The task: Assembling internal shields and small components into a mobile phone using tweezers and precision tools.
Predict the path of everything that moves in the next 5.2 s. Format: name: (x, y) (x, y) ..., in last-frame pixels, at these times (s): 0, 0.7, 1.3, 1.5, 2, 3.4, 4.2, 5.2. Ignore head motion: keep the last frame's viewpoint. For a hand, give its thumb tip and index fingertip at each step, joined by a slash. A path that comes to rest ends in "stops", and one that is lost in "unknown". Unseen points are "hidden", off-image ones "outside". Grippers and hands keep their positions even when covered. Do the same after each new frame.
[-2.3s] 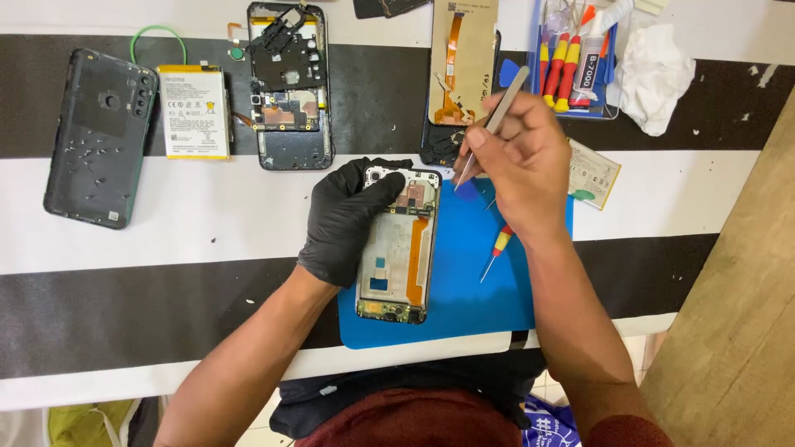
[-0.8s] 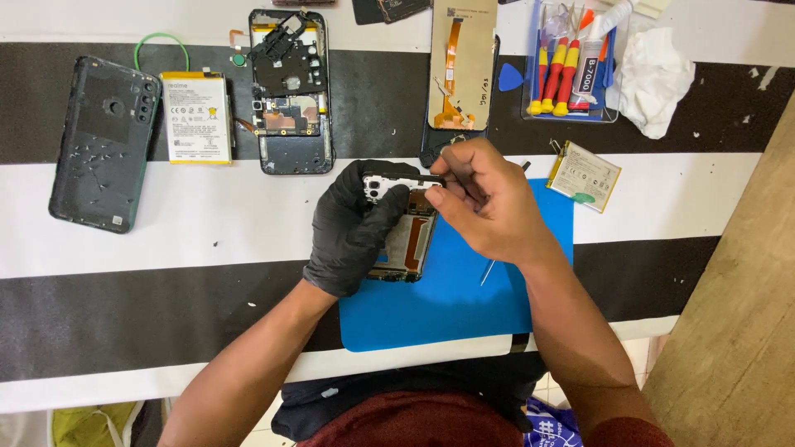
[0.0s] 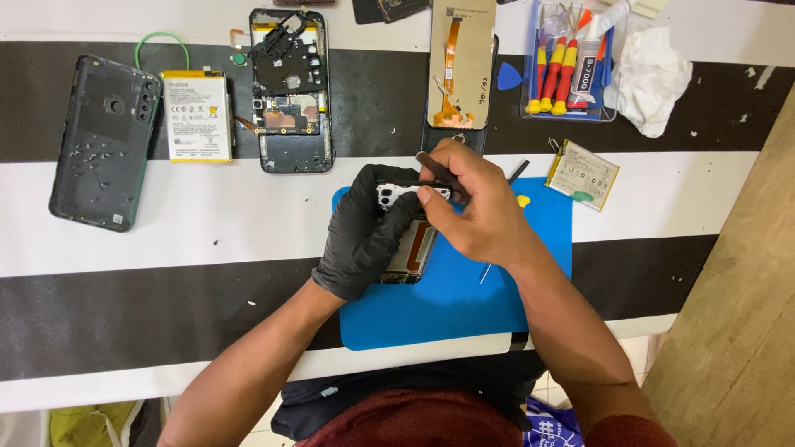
metal tweezers: (441, 174) (436, 179) (440, 207) (437, 218) (446, 236) (544, 170) (514, 209) (498, 185)
left hand: (426, 192)/(419, 172) (383, 192)/(396, 183) (386, 225)/(407, 209) (388, 229)/(405, 210) (386, 218)/(402, 206) (392, 187)/(397, 180) (388, 192)/(390, 182) (405, 190)/(402, 177)
right hand: (420, 188)/(418, 181) (417, 198)/(413, 193) (417, 218)/(418, 215) (418, 231)/(416, 227) (419, 242)/(418, 241) (496, 190)/(514, 157) (468, 216)/(493, 200) (471, 185)/(497, 178)

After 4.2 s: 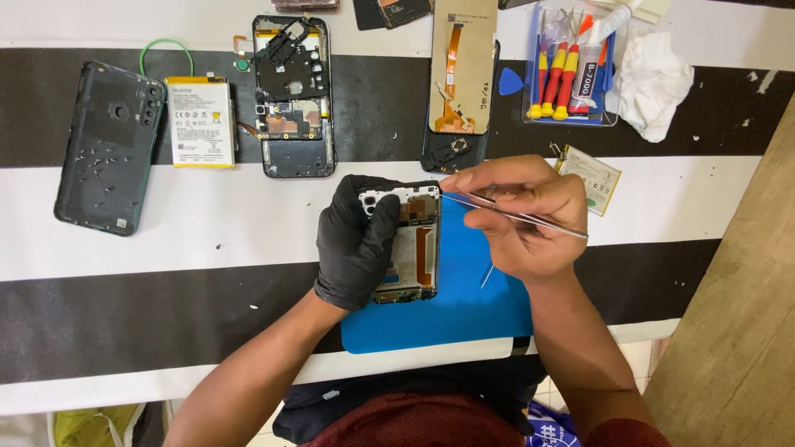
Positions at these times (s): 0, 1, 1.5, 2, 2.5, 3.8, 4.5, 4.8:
metal tweezers: (514, 215) (499, 190) (490, 210) (484, 229) (511, 214) (487, 131) (473, 143) (473, 152)
left hand: (389, 197)/(391, 186) (406, 194)/(403, 182) (409, 196)/(405, 185) (406, 195)/(403, 185) (405, 208)/(408, 200) (412, 184)/(409, 175) (418, 186)/(420, 179) (417, 186)/(418, 177)
right hand: (468, 221)/(493, 206) (472, 190)/(498, 184) (448, 203)/(481, 197) (435, 223)/(457, 220) (475, 216)/(507, 208) (473, 130)/(497, 96) (455, 141)/(520, 102) (454, 150)/(515, 121)

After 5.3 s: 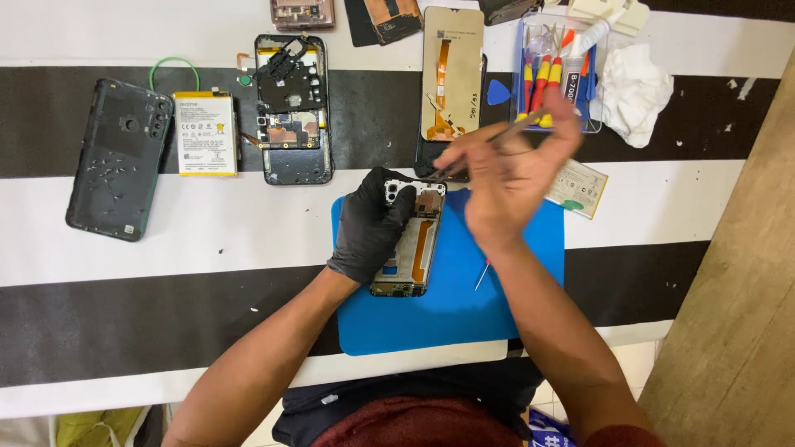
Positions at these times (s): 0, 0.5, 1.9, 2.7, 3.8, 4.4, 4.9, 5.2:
metal tweezers: (491, 143) hidden hidden (512, 156) (468, 174) (462, 164) (470, 161) (464, 166)
right hand: (479, 141)/(548, 94) (728, 239)/(739, 190) outside (496, 165)/(469, 153) (438, 174)/(440, 172) (438, 162)/(443, 158) (445, 162)/(452, 163) (441, 166)/(448, 169)

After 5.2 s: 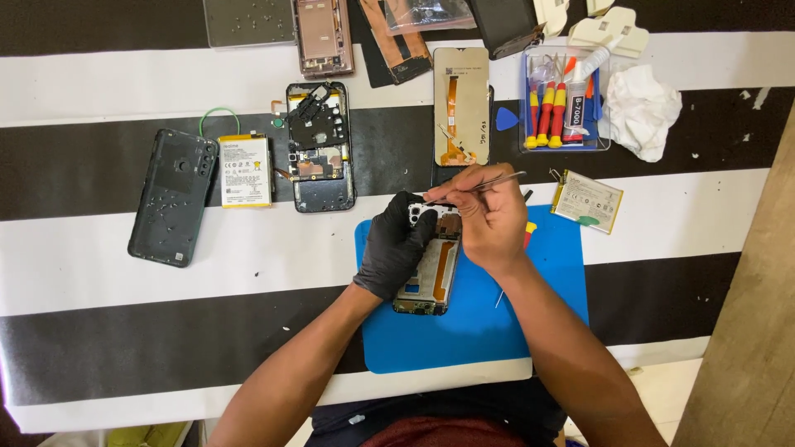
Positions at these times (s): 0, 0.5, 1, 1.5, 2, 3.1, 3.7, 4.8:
metal tweezers: (477, 187) (474, 187) (471, 182) (473, 194) (461, 200) (489, 196) (470, 191) (525, 159)
right hand: (456, 188)/(462, 191) (454, 187)/(460, 189) (453, 183)/(460, 184) (448, 192)/(456, 194) (429, 195)/(430, 199) (460, 208)/(452, 194) (457, 203)/(451, 210) (521, 160)/(503, 150)

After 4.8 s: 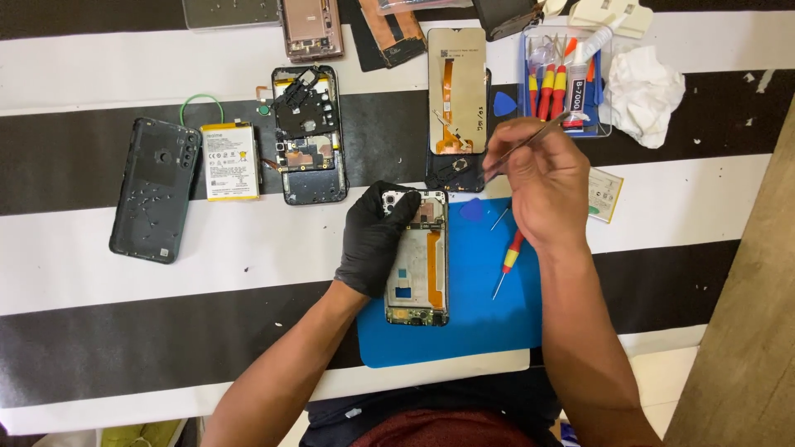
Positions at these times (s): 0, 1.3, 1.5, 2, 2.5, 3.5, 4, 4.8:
metal tweezers: (524, 147) (489, 194) (488, 194) (485, 189) (487, 171) (517, 185) (523, 192) (519, 212)
left hand: (427, 193)/(419, 193) (407, 185)/(402, 188) (407, 185)/(402, 187) (417, 190)/(408, 191) (419, 195)/(410, 193) (425, 203)/(413, 195) (422, 204)/(401, 217) (420, 227)/(396, 213)
right hand: (520, 148)/(500, 138) (454, 192)/(460, 188) (448, 195)/(456, 188) (463, 187)/(458, 196) (463, 173)/(455, 189) (489, 188)/(488, 186) (495, 196)/(494, 193) (485, 214)/(492, 205)

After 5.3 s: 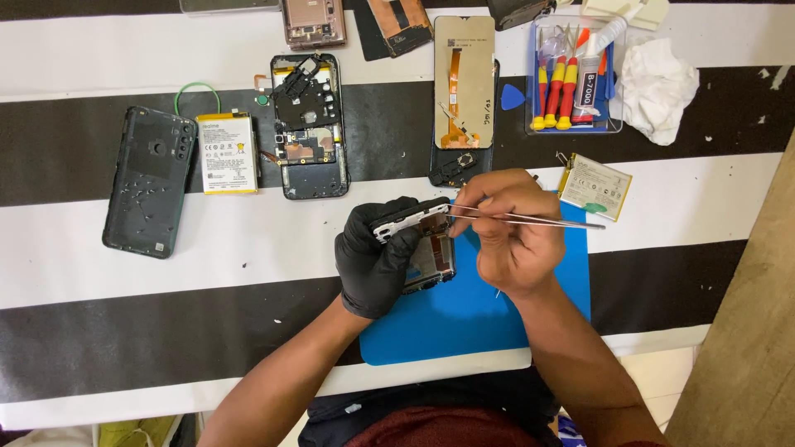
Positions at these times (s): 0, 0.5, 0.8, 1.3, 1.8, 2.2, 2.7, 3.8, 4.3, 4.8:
metal tweezers: (525, 219) (520, 197) (514, 177) (492, 155) (469, 171) (465, 169) (462, 174) (469, 174) stops
left hand: (410, 227)/(399, 216) (426, 206)/(404, 194) (410, 194)/(403, 193) (415, 187)/(411, 187) (415, 189)/(413, 189) (419, 191)/(413, 189) (418, 195)/(413, 190) stops
right hand: (486, 217)/(492, 208) (480, 198)/(486, 192) (475, 179)/(477, 178) (472, 166)/(463, 160) (446, 184)/(438, 181) (449, 186)/(437, 185) (445, 192)/(436, 187) (460, 207)/(435, 190) (464, 212)/(442, 195) (462, 216)/(445, 197)

